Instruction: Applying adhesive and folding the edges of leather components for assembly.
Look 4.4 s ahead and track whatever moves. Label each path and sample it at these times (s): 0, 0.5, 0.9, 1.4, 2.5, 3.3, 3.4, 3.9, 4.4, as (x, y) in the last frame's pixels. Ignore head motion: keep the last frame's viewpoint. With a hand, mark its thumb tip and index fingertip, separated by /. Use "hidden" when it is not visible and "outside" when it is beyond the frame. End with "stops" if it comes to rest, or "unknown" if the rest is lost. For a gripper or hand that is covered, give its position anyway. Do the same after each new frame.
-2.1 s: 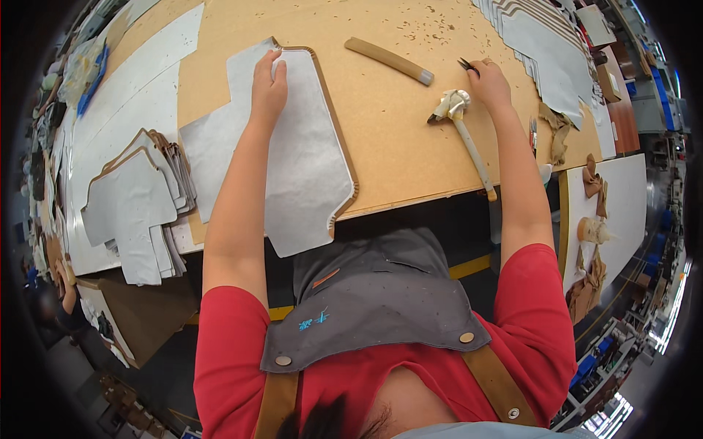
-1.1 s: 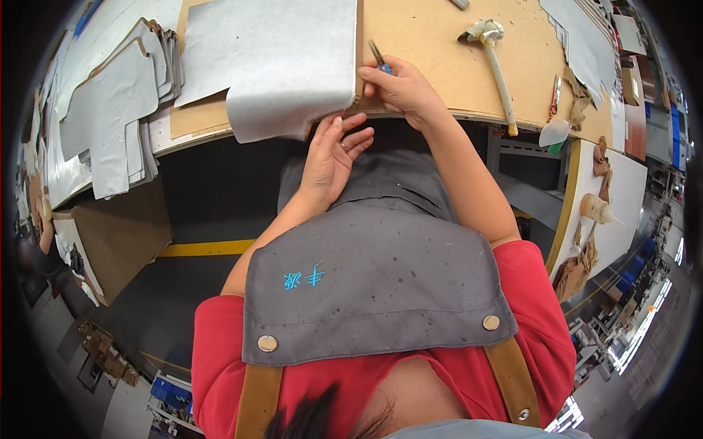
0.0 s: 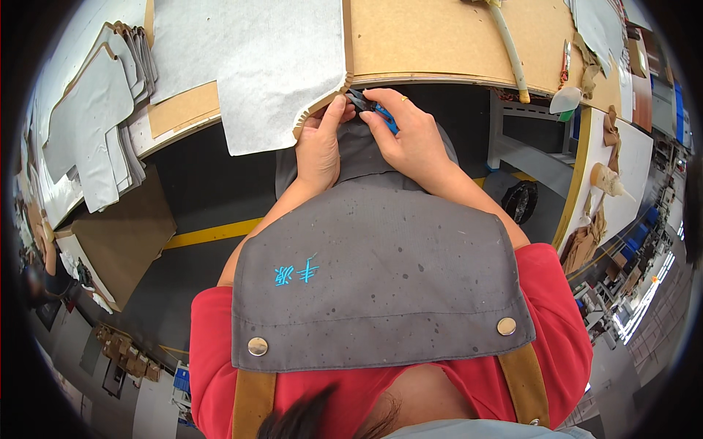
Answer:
grey leather panel with brown folded edge: (267, 49) (267, 46) (256, 19) (253, 14) (266, 42) (266, 45) (267, 45) (278, 48) (281, 47)
blue thread snips: (373, 109) (377, 105) (425, 51) (439, 50) (378, 107) (378, 107) (377, 107) (387, 108) (396, 113)
left hand: (338, 99)/(341, 92) (336, 96)/(340, 90) (336, 90)/(338, 85) (330, 85)/(334, 84) (335, 91)/(345, 88) (337, 89)/(344, 87) (336, 89)/(343, 87) (353, 93)/(360, 92) (358, 94)/(366, 92)
right hand: (366, 116)/(371, 95) (368, 112)/(377, 90) (397, 59)/(409, 39) (412, 49)/(415, 35) (368, 110)/(372, 98) (368, 109)/(371, 98) (366, 110)/(370, 98) (379, 113)/(384, 99) (384, 111)/(386, 106)

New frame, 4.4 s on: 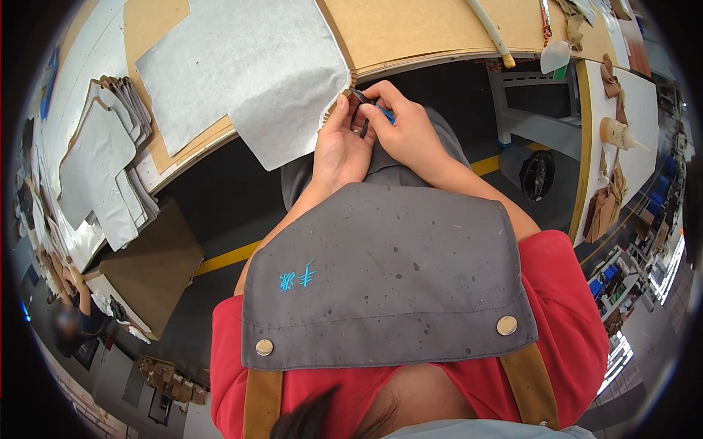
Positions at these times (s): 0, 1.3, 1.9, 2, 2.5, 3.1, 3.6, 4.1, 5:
blue thread snips: (375, 106) (381, 100) (375, 95) (383, 86) (376, 95) (382, 92) (372, 88) (375, 89) (373, 83)
right hand: (367, 106)/(369, 102) (373, 106)/(376, 92) (372, 101)/(372, 88) (375, 96)/(375, 80) (373, 103)/(371, 87) (379, 100)/(375, 81) (374, 95)/(369, 81) (373, 99)/(367, 81) (373, 88)/(368, 76)

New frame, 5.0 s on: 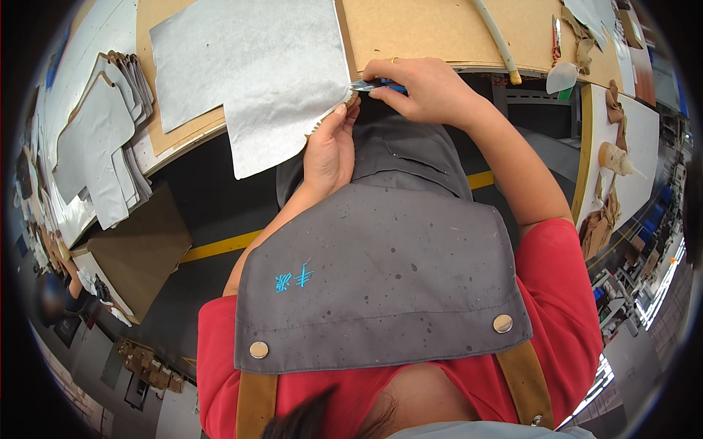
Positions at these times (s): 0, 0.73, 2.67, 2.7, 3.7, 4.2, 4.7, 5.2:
grey leather panel with brown folded edge: (258, 60) (258, 59) (242, 80) (244, 79) (252, 77) (254, 77) (258, 77) (260, 75)
blue thread snips: (379, 86) (378, 82) (414, 37) (409, 49) (376, 106) (379, 105) (379, 100) (386, 108)
left hand: (339, 105)/(348, 93) (335, 107)/(345, 95) (331, 92)/(349, 86) (332, 92)/(349, 86) (338, 91)/(355, 90) (342, 93)/(353, 90) stops
right hand: (378, 91)/(374, 79) (375, 93)/(368, 78) (398, 29)/(408, 25) (396, 47)/(405, 38) (368, 111)/(372, 95) (375, 106)/(379, 95) (375, 104)/(381, 96) (379, 110)/(385, 98)

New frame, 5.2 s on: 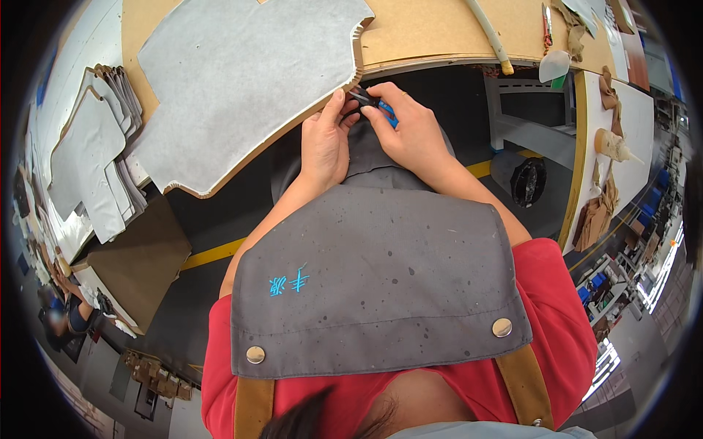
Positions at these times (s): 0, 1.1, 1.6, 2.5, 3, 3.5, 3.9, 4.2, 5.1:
blue thread snips: (376, 105) (378, 97) (373, 96) (377, 94) (388, 90) (376, 91) (387, 81) (378, 87) outside
left hand: (334, 91)/(347, 88) (335, 94)/(341, 87) (335, 98)/(345, 91) (332, 100)/(342, 91) (332, 98)/(340, 87) (331, 102)/(340, 91) (330, 100)/(340, 88) (328, 103)/(341, 90) (308, 65)/(323, 43)
right hand: (369, 107)/(374, 95) (371, 103)/(375, 89) (369, 103)/(372, 89) (371, 103)/(374, 86) (379, 97)/(379, 82) (372, 98)/(372, 82) (378, 94)/(375, 75) (374, 99)/(371, 80) outside

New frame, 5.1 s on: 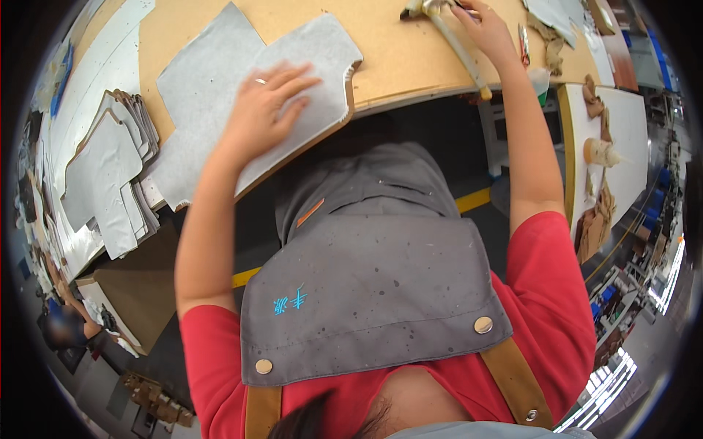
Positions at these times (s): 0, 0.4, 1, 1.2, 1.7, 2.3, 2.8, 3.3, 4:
grey leather panel with brown folded edge: (247, 108) (262, 89) (309, 127) (306, 122) (304, 120) (305, 121) (305, 122) (289, 116) (280, 107)
hammer with cloth-wrapped head: (448, 35) (439, 18) (326, 5) outside outside outside (299, 3) outside (398, 48)
left hand: (306, 105)/(319, 84) (297, 25)/(286, 4) (315, 75)/(308, 44) stops
right hand: (459, 12)/(465, 2) (436, 26)/(447, 20) (345, 18)/(342, 5) (319, 14)/(315, 4) (317, 19)/(313, 6) (331, 25)/(327, 9) (311, 21)/(309, 10) outside (394, 64)/(394, 46)

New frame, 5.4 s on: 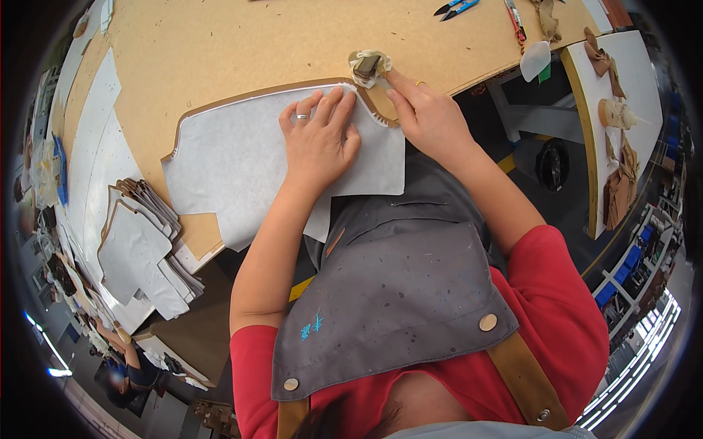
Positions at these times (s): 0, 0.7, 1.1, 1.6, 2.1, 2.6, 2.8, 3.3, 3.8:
hammer with cloth-wrapped head: (392, 88) (390, 85) (389, 91) (398, 78) (386, 81) (372, 72) (365, 83) (327, 76) (393, 21)
left hand: (348, 127)/(349, 94) (346, 128)/(349, 95) (347, 127)/(350, 95) (346, 127)/(349, 98) (346, 127)/(348, 100) (346, 127)/(349, 99) (346, 126)/(349, 100) (337, 127)/(336, 119) (264, 116)/(259, 96)
right hand: (394, 95)/(386, 70) (389, 94)/(384, 67) (391, 95)/(385, 67) (393, 94)/(388, 69) (387, 89)/(382, 61) (373, 82)/(364, 56) (367, 91)/(359, 67) (330, 81)/(319, 60) (367, 55)/(362, 32)

